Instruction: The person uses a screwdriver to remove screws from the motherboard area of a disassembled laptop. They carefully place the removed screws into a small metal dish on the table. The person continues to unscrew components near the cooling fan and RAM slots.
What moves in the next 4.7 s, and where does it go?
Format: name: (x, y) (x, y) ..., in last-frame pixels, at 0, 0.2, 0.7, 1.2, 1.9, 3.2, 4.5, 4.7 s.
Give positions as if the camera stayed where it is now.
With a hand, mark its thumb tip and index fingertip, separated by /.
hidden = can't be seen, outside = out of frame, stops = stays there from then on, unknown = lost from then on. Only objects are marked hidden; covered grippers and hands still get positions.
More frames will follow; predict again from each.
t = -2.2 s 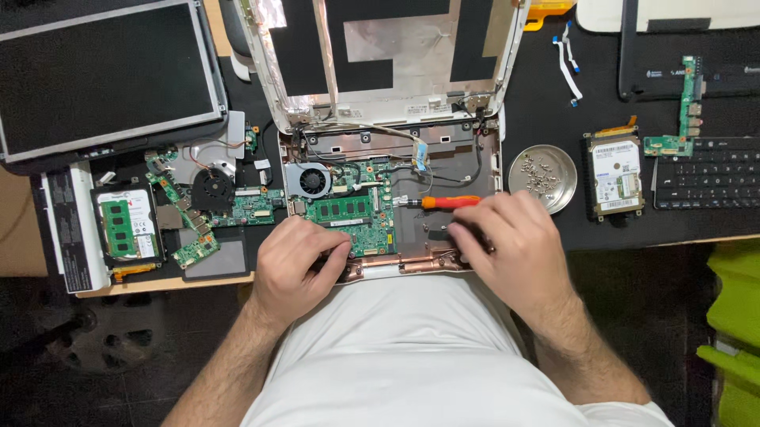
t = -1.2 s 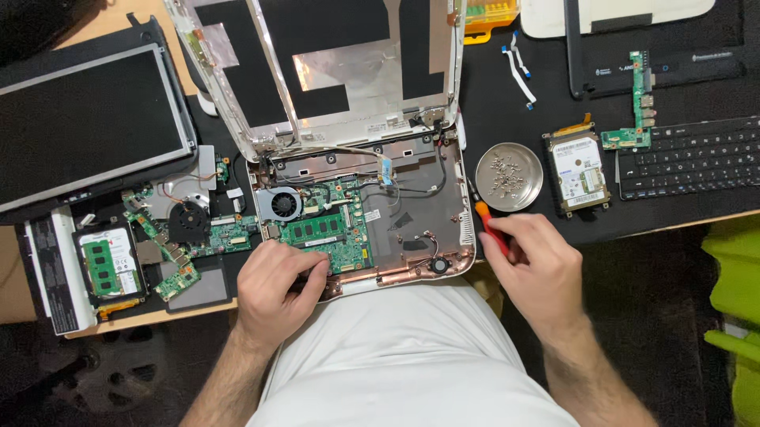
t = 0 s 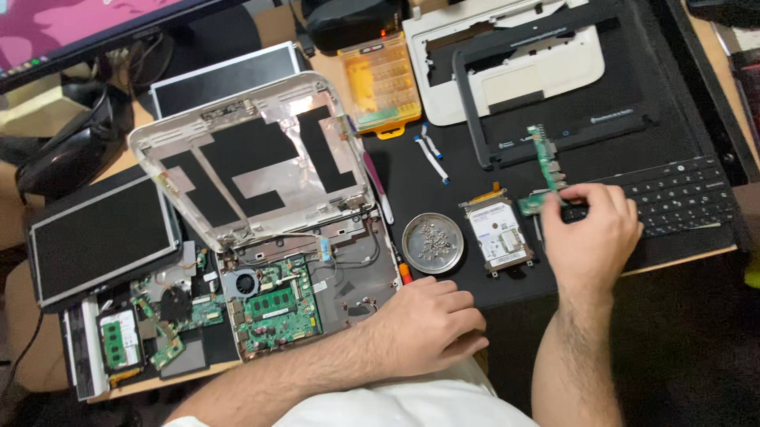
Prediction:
L-shaped green circuit board with ports: (550, 172) (550, 175) (571, 179) (379, 289) (362, 275) (379, 265) stops
left hand: (486, 339)/(472, 330) (478, 345)/(465, 334) (408, 374)/(404, 367) (370, 344)/(374, 319) (359, 312)/(357, 296) (380, 300)/(374, 288) (357, 306)/(357, 297) (350, 308)/(359, 303)
right hand: (558, 196)/(566, 199) (545, 191)/(569, 177) (580, 187)/(598, 186) (396, 317)/(408, 313) (423, 289)/(429, 292) (410, 297)/(412, 300) (369, 352)/(370, 317) (366, 355)/(365, 319)

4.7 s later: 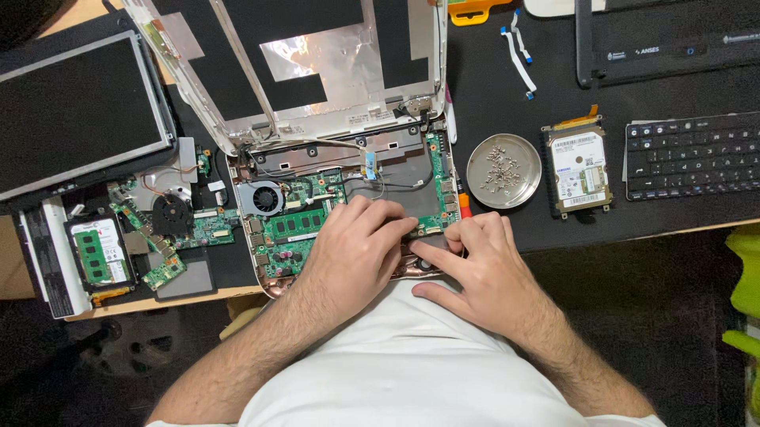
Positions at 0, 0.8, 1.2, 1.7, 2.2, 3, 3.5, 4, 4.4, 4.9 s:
left hand: (398, 235)/(410, 229) (398, 240)/(410, 225) (406, 235)/(413, 229) (407, 236)/(412, 222) (402, 232)/(398, 228) (417, 242)/(395, 241) (410, 235)/(414, 219) stops
right hand: (413, 288)/(412, 248) (439, 245)/(426, 235) (438, 246)/(424, 235) (439, 245)/(424, 233) (438, 246)/(424, 232) (437, 248)/(427, 233) (439, 248)/(425, 233) (438, 248)/(424, 234) (438, 247)/(426, 233) (469, 245)/(462, 224)

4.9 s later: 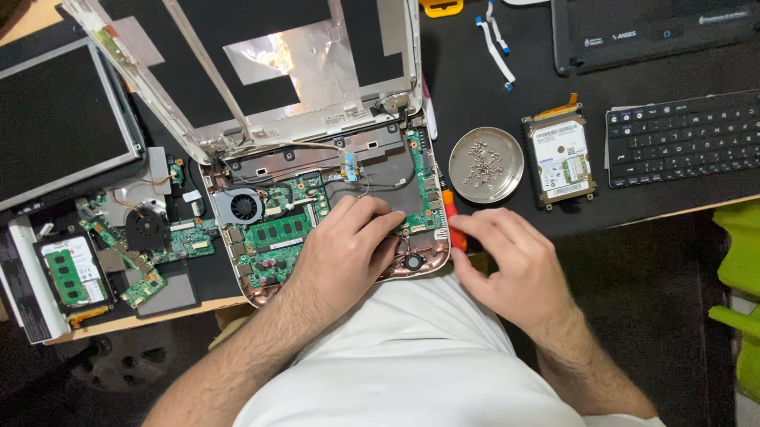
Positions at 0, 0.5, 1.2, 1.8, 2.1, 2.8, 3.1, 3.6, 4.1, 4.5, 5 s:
orange-red handled screwdriver: (452, 216) (479, 227) (526, 190) (538, 183) (518, 185) (545, 184) (480, 227) (452, 235) (450, 238) (440, 240) (402, 243)
right hand: (455, 243)/(447, 222) (488, 240)/(480, 226) (521, 184)/(556, 179) (524, 172)/(561, 173) (502, 172)/(534, 174) (540, 176)/(581, 165) (458, 230)/(506, 206) (437, 237)/(476, 228) (434, 240)/(471, 237) (423, 238)/(454, 235) (408, 240)/(405, 221)

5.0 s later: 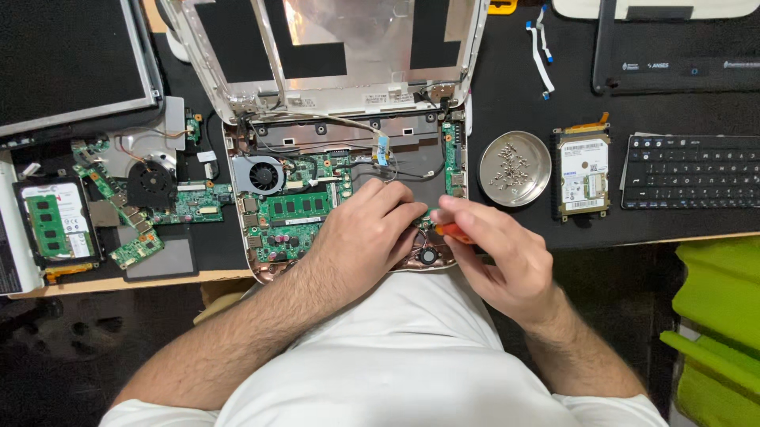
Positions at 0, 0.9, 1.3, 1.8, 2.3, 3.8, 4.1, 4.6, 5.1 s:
orange-red handled screwdriver: (454, 231) (447, 233) (450, 231) (463, 228) (434, 233) (444, 229) (432, 234) hidden hidden
left hand: (412, 227)/(417, 212) (412, 227)/(414, 213) (411, 228)/(414, 214) (411, 228)/(413, 214) (416, 223)/(420, 213) (416, 223)/(419, 212) (418, 224)/(419, 212) (412, 226)/(403, 216) (413, 221)/(397, 227)
right hand: (438, 231)/(447, 210) (442, 231)/(469, 235) (441, 229)/(473, 234) (443, 221)/(438, 233) (423, 254)/(468, 251) (436, 238)/(489, 240) (432, 245)/(468, 243) (458, 236)/(470, 244) (468, 234)/(468, 241)

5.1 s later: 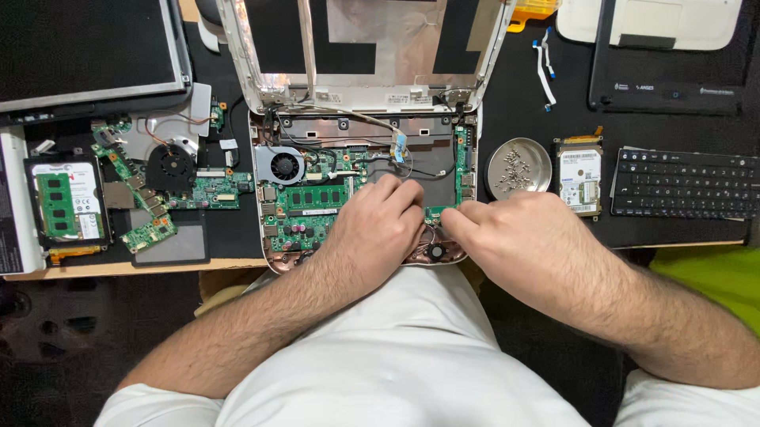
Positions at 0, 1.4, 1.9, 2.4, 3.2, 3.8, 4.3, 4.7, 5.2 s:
orange-red handled screwdriver: hidden (603, 186) (578, 170) (573, 170) (571, 171) (587, 163) (536, 127) (529, 134) (541, 108)
left hand: (426, 217)/(409, 222) (466, 238)/(473, 200) (469, 237)/(469, 199) (472, 241)/(465, 205) (466, 238)/(463, 203) (462, 242)/(464, 202) (472, 165)/(463, 145) (457, 157)/(458, 157) (456, 193)/(462, 155)
right hand: (478, 230)/(479, 235) (588, 174)/(612, 168) (560, 157)/(601, 153) (554, 155)/(589, 156) (552, 156)/(585, 156) (569, 153)/(616, 140) (521, 118)/(564, 95) (508, 132)/(551, 107) (517, 99)/(561, 80)

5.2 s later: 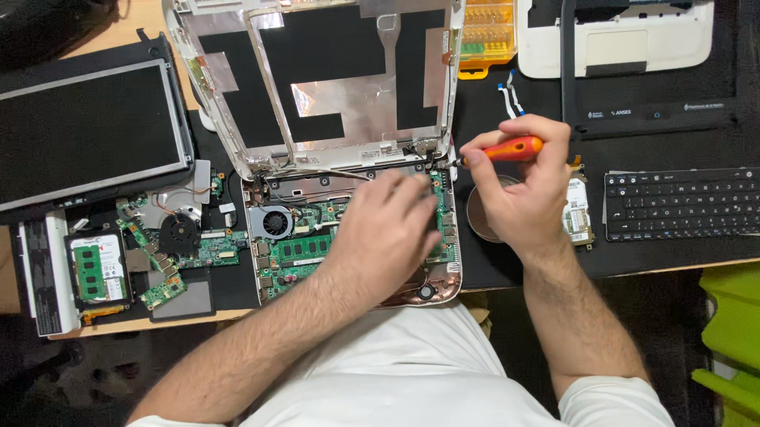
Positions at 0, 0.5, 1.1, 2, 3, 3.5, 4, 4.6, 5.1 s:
left hand: (435, 234)/(434, 199) (450, 253)/(438, 197) (449, 260)/(448, 193) (454, 243)/(446, 182) (458, 231)/(451, 181) (446, 240)/(436, 190) (437, 257)/(433, 203) (442, 247)/(418, 254) (443, 242)/(422, 257)
right hand: (472, 146)/(509, 126) (457, 152)/(485, 136) (475, 149)/(506, 135) (473, 151)/(502, 139) (477, 153)/(503, 137) (485, 151)/(521, 137) (472, 156)/(506, 144) (463, 157)/(496, 145) (478, 151)/(515, 143)

